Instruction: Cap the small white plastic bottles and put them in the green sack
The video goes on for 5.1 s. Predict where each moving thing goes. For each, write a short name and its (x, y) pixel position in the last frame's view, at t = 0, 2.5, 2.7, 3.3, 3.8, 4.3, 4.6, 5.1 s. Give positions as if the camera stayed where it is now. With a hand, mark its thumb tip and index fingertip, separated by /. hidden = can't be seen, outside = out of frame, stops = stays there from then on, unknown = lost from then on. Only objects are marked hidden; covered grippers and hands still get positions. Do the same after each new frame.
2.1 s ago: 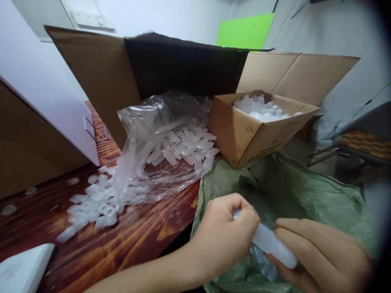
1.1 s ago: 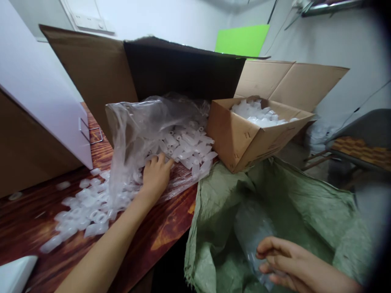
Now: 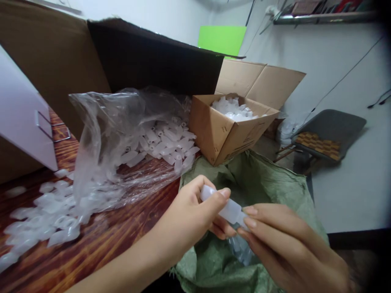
handful of white bottle caps: hidden hidden hidden hidden hidden (174, 217) (193, 239) (243, 227)
right hand: (255, 232)/(249, 228) (97, 214)/(101, 200) (98, 213)/(98, 201) unknown

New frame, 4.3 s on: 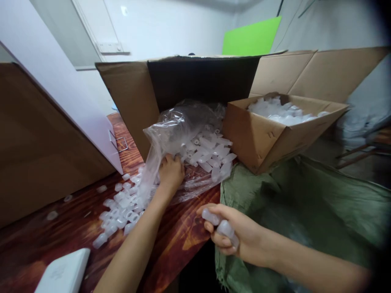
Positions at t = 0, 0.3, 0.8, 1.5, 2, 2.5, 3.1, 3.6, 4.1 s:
handful of white bottle caps: (222, 227) (248, 255) (317, 255) (326, 272) (309, 276) (331, 287) outside (339, 292) hidden
small white plastic bottle: hidden hidden (270, 221) (279, 260) (279, 264) (283, 276) (279, 266) (279, 269) (284, 276)
left hand: (182, 164)/(177, 162) (191, 166)/(187, 164) (273, 227)/(263, 226) (292, 268)/(272, 259) (269, 270)/(261, 255) (280, 289)/(266, 264) (269, 274)/(260, 256) (267, 274)/(260, 258) (273, 279)/(264, 262)
right hand: (208, 209)/(199, 217) (231, 234)/(231, 245) (300, 224)/(288, 220) (300, 264)/(292, 251) (284, 272)/(297, 277) (295, 289)/(291, 288) (313, 250)/(296, 257) (305, 258)/(313, 274) (330, 291)/(285, 263)

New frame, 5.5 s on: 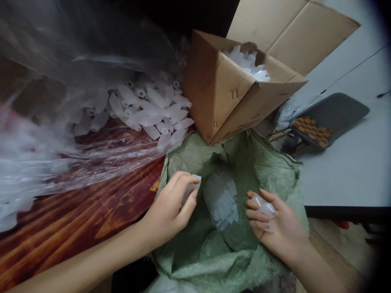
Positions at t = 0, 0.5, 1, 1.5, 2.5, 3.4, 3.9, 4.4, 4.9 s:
handful of white bottle caps: (265, 209) (229, 221) (228, 206) (227, 222) hidden hidden hidden hidden (261, 217)
small white plastic bottle: (192, 187) (199, 205) (199, 208) (201, 216) (199, 241) (201, 224) hidden hidden hidden
left hand: (194, 193)/(201, 185) (205, 203)/(200, 192) (204, 202)/(184, 209) (204, 195)/(193, 211) (205, 203)/(182, 225) (199, 193)/(191, 226) (164, 136)/(155, 132) (160, 146)/(161, 134) (211, 158)/(199, 140)
right hand: (259, 191)/(253, 200) (222, 197)/(223, 202) (219, 194)/(222, 197) (216, 212)/(213, 216) (237, 251)/(211, 239) (208, 230)/(210, 235) (258, 195)/(250, 198) (249, 206)/(235, 212) (233, 199)/(235, 186)

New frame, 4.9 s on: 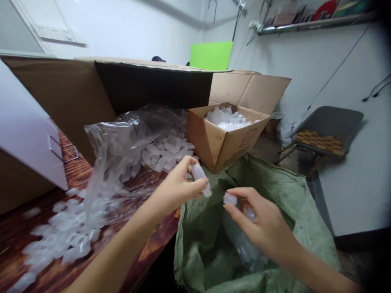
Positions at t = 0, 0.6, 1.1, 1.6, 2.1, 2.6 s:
handful of white bottle caps: (249, 212) (255, 212) (259, 219) (262, 224) (264, 228) (229, 200)
small white plastic bottle: (201, 179) (218, 195) (227, 208) (228, 203) hidden hidden
small white bottle cap: (230, 199) (235, 203) (242, 220) (243, 212) hidden hidden
left hand: (209, 179)/(202, 171) (222, 180)/(217, 191) (225, 189)/(218, 204) (229, 187)/(228, 194) (167, 169)/(170, 164) (188, 167)/(193, 170)
right hand: (229, 204)/(229, 195) (234, 206)/(233, 205) (243, 246)/(242, 216) (239, 212)/(239, 218) (247, 217)/(245, 209) (225, 182)/(215, 189)

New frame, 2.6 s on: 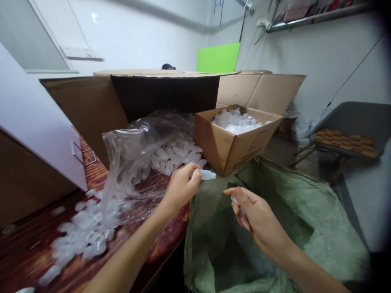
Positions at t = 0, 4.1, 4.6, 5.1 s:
small white plastic bottle: hidden hidden (175, 199) (205, 226)
left hand: (196, 171)/(201, 173) (174, 164)/(167, 165) (177, 198)/(172, 185) (201, 209)/(199, 205)

